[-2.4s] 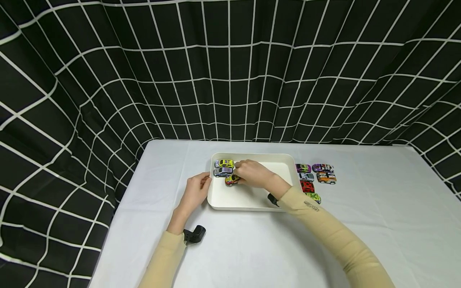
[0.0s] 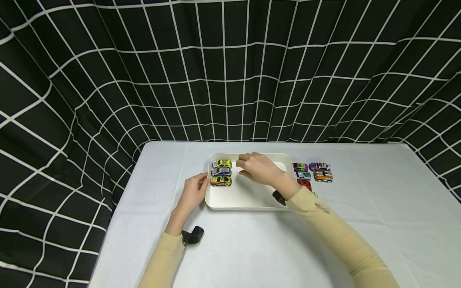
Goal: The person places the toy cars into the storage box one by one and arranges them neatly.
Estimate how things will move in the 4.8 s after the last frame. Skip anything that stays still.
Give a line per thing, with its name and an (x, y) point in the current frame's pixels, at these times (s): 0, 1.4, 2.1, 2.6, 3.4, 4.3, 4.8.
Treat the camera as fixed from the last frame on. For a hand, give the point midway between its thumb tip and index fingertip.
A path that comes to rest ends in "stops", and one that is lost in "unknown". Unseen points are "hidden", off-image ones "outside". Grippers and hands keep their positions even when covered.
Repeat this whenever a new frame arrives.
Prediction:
orange and white toy car: (323, 176) (323, 176) (323, 176) (322, 176) (322, 176) (319, 170) (297, 166)
right hand: (245, 171) (334, 177) (333, 176) (332, 177) (331, 178) (327, 172) (305, 169)

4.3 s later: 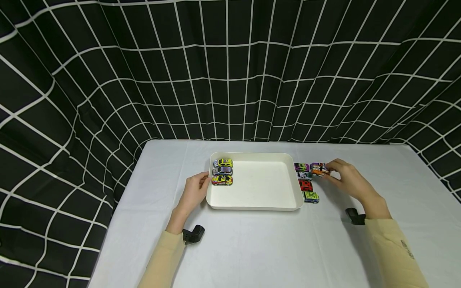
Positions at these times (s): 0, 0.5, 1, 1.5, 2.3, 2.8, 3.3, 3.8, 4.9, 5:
orange and white toy car: (321, 170) (299, 166) (271, 170) (247, 178) (230, 187) (222, 191) stops
right hand: (329, 173) (307, 169) (279, 172) (254, 180) (238, 189) (230, 192) (226, 191) (225, 192) (247, 174) (257, 172)

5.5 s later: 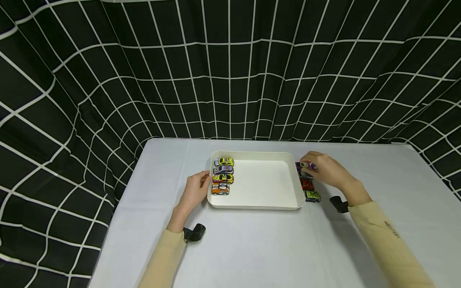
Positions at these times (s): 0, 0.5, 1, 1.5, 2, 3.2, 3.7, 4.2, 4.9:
purple and white toy car: (315, 167) (315, 167) (315, 167) (315, 167) (321, 166) (322, 162) (305, 161) (282, 168) (246, 188)
right hand: (306, 167) (332, 168) (333, 167) (331, 166) (330, 166) (331, 164) (315, 163) (290, 171) (254, 190)

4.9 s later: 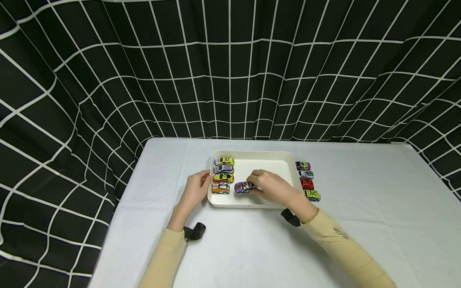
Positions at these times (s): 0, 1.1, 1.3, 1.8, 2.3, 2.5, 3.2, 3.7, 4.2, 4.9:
purple and white toy car: (246, 187) (224, 198) stops
right hand: (254, 189) (233, 199) (232, 200) (230, 199) (227, 200) (226, 199) (247, 188) (283, 188) (314, 191) (320, 197)

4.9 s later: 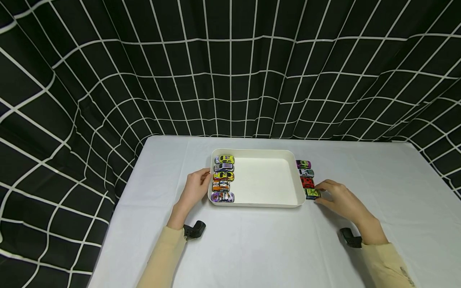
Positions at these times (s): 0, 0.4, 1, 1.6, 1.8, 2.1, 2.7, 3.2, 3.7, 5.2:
lime green and blue toy car: (313, 194) (313, 194) (313, 193) (316, 190) (319, 187) (318, 179) (300, 167) (279, 162) (267, 162) (251, 160)
right hand: (320, 196) (320, 196) (320, 196) (327, 193) (329, 190) (329, 182) (311, 170) (291, 165) (278, 164) (260, 162)

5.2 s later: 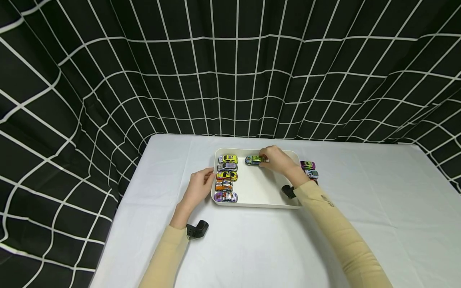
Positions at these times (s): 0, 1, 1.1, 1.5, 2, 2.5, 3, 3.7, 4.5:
right hand: (264, 162) (264, 161) (265, 161) (269, 158) (289, 159) (316, 172) (320, 183) (316, 185) (318, 186)

